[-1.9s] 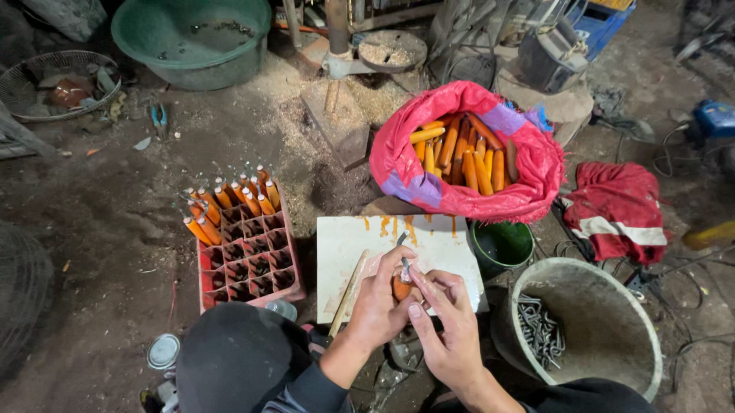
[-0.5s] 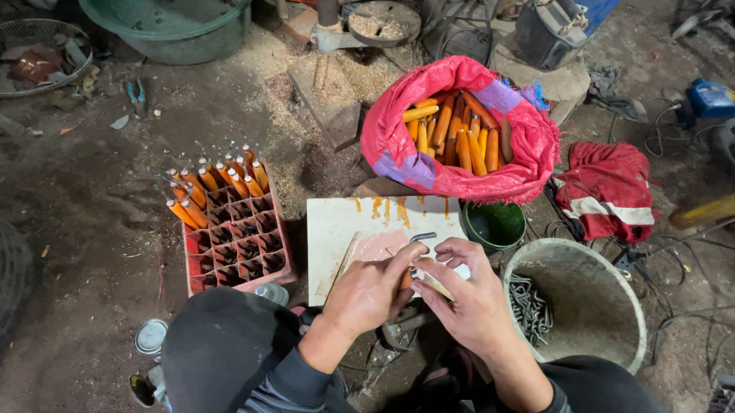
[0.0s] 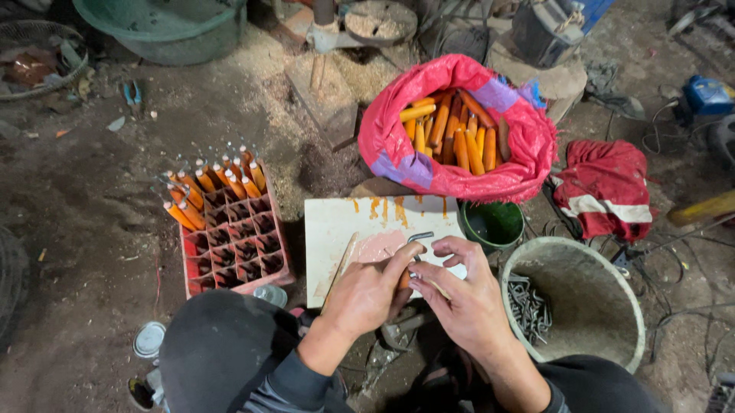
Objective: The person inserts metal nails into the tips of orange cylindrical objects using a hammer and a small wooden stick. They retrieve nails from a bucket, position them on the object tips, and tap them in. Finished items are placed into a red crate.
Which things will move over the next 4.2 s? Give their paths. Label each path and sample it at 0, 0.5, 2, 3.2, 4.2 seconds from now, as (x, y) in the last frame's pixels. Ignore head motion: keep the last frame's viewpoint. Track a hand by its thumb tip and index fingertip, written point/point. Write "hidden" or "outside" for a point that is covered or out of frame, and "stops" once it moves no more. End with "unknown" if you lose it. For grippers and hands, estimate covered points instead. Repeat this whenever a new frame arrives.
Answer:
orange wooden handle with fitted metal hook: (405, 278) (403, 276) (399, 272) (383, 268) (382, 265)
left hand: (406, 287)/(414, 240) (411, 290)/(417, 240) (420, 281)/(414, 235) (408, 271)/(390, 230) (394, 268)/(383, 232)
right hand: (414, 286)/(414, 263) (415, 282)/(414, 262) (414, 281)/(410, 255) (399, 289)/(399, 263) (392, 285)/(400, 250)

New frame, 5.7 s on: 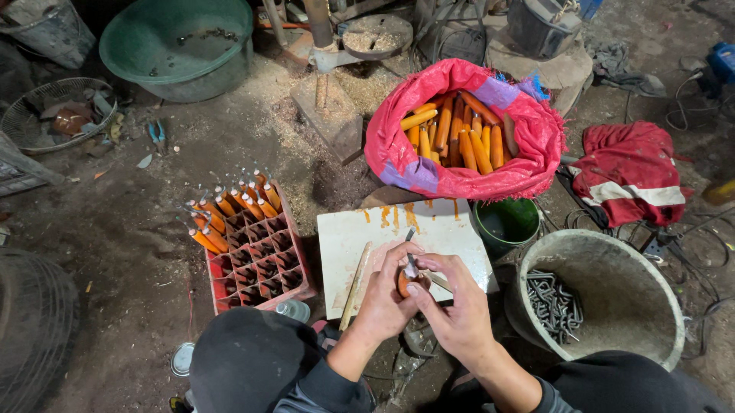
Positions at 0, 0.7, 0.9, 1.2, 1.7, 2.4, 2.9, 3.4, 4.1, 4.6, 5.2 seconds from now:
orange wooden handle with fitted metal hook: (408, 282) (406, 282) (405, 281) (408, 284) (394, 282) (416, 251) (415, 246) (406, 262) (403, 261) (318, 221) (222, 219)
left hand: (430, 286)/(417, 246) (423, 291)/(418, 249) (423, 291)/(416, 249) (425, 290)/(415, 247) (412, 260)/(380, 214) (391, 243)/(360, 214) (395, 241)/(405, 235) (386, 232)/(411, 238) (392, 241)/(392, 228) (308, 228)/(296, 209) (222, 217)/(204, 213)
right hand: (413, 289)/(424, 261) (425, 285)/(422, 263) (419, 290)/(413, 262) (416, 290)/(408, 263) (416, 272)/(414, 250) (438, 244)/(410, 270) (404, 264)/(398, 260) (429, 253)/(403, 262) (430, 251)/(393, 268) (396, 273)/(378, 275) (409, 301)/(409, 294)

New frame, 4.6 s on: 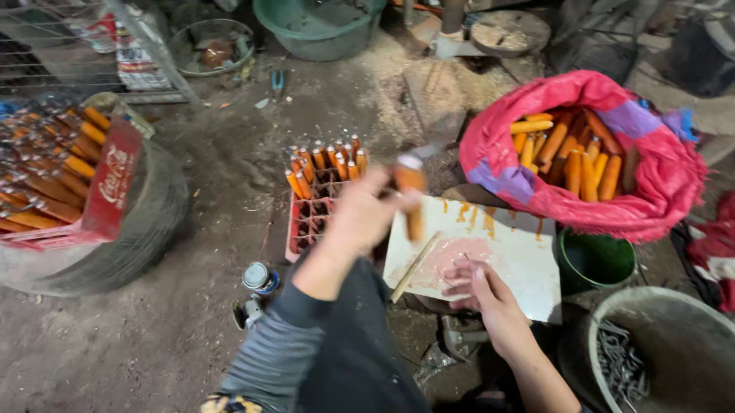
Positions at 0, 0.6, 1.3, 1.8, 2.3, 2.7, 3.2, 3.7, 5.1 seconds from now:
orange wooden handle with fitted metal hook: (411, 197) (311, 167) (322, 180) (325, 181) (340, 180) stops
orange wooden handle with metal collar: hidden hidden hidden hidden hidden hidden hidden (540, 203) (465, 364)
left hand: (411, 200)/(404, 178) (318, 168)/(304, 160) (328, 177)/(318, 174) (333, 179)/(315, 173) (336, 183)/(314, 176) (469, 153)/(469, 146) (582, 151)/(566, 132) (527, 219)/(543, 214) (446, 370)/(446, 361)
right hand: (479, 271)/(457, 267) (473, 304)/(472, 297) (456, 316)/(455, 303) (453, 317)/(455, 304) (478, 301)/(479, 301) (519, 285)/(538, 293) (511, 283)/(525, 273) (546, 282)/(545, 266) (683, 318)/(680, 324)

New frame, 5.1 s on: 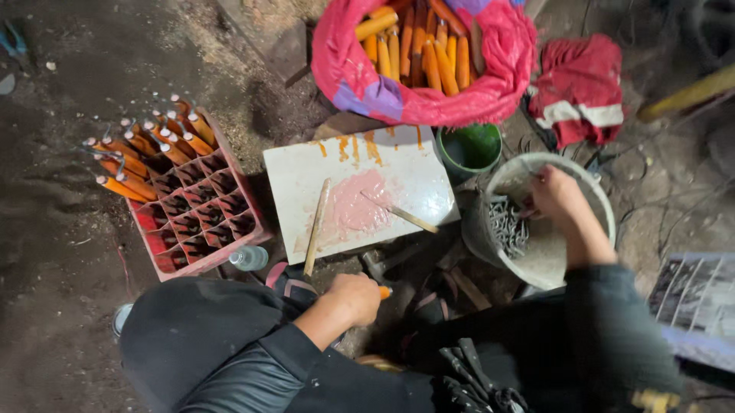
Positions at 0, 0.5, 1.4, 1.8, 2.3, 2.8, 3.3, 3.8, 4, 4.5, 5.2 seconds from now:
orange wooden handle with metal collar: (380, 294) (374, 297) (331, 246) (324, 218) (319, 196) (323, 194) (321, 184) (337, 186) (340, 188) (339, 202) (344, 237)
bent metal hook nail: hidden (364, 210) (369, 219) (377, 210) (372, 216) (380, 205) (388, 179) (385, 177) (387, 179) (401, 185) (378, 230)
left hand: (365, 308)/(363, 298) (356, 313)/(355, 308) (317, 260)/(318, 260) (314, 233)/(311, 223) (317, 215)/(302, 202) (325, 210)/(311, 191) (322, 199)/(318, 176) (343, 201)/(335, 172) (344, 203)/(337, 174) (336, 216)/(335, 186) (338, 241)/(351, 231)
right hand: (525, 178)/(524, 182) (375, 222)/(390, 212) (377, 234)/(382, 243) (394, 218)/(399, 212) (387, 215)/(391, 221) (387, 219)/(389, 220) (402, 195)/(402, 208) (407, 195)/(406, 209) (406, 197)/(405, 212) (421, 206)/(432, 210) (382, 247)/(395, 241)

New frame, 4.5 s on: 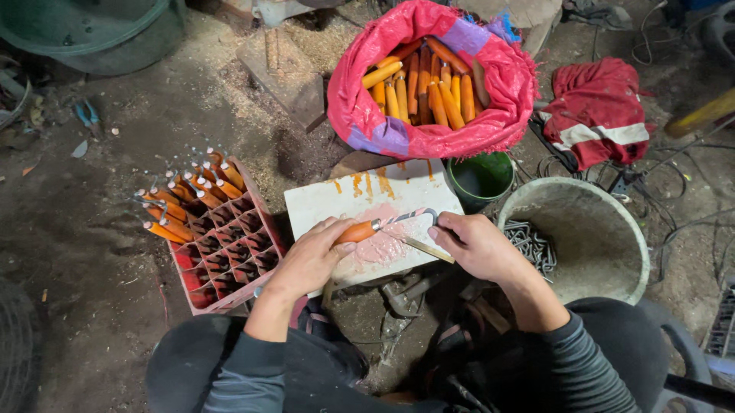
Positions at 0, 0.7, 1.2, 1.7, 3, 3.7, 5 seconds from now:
orange wooden handle with metal collar: (355, 233) (360, 265) (343, 264) (354, 260) (335, 229) (344, 227) (359, 262)
bent metal hook nail: (411, 215) (393, 258) (391, 250) (387, 259) (388, 212) (386, 213) (397, 256)
left hand: (352, 246)/(351, 219) (355, 269)/(367, 260) (353, 277)/(353, 267) (363, 272)/(366, 254) (346, 242)/(345, 215) (354, 239)/(346, 215) (360, 273)/(366, 260)
right hand: (431, 233)/(443, 236) (396, 274)/(409, 268) (405, 267)/(420, 266) (391, 269)/(404, 267) (407, 234)/(404, 252) (403, 236)/(400, 256) (404, 270)/(418, 263)

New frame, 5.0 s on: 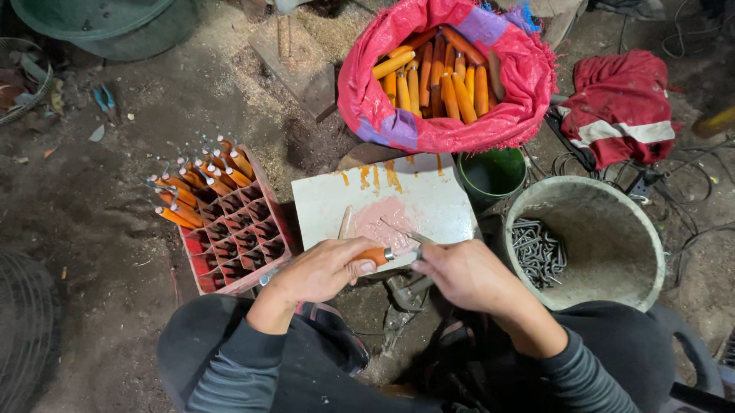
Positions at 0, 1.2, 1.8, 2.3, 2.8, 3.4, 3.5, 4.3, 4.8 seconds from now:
orange wooden handle with metal collar: (369, 257) (365, 261) (372, 258) (361, 260) (324, 208) (327, 209) (335, 209) (359, 216) (367, 252)
bent metal hook nail: (408, 252) (404, 252) (404, 253) (404, 244) (404, 234) (398, 214) (405, 206) (407, 212) (419, 236)
left hand: (370, 268)/(376, 255) (375, 268)/(385, 252) (382, 271)/(388, 242) (360, 272)/(378, 250) (330, 216)/(329, 197) (334, 218)/(330, 197) (339, 220)/(338, 199) (365, 229)/(362, 206) (367, 261)/(373, 245)
right hand: (414, 267)/(429, 260) (414, 269)/(428, 268) (411, 268)/(418, 266) (421, 256)/(436, 258) (414, 243)/(421, 253) (415, 228)/(415, 245) (423, 220)/(422, 241) (429, 226)/(427, 248) (442, 252)/(458, 255)

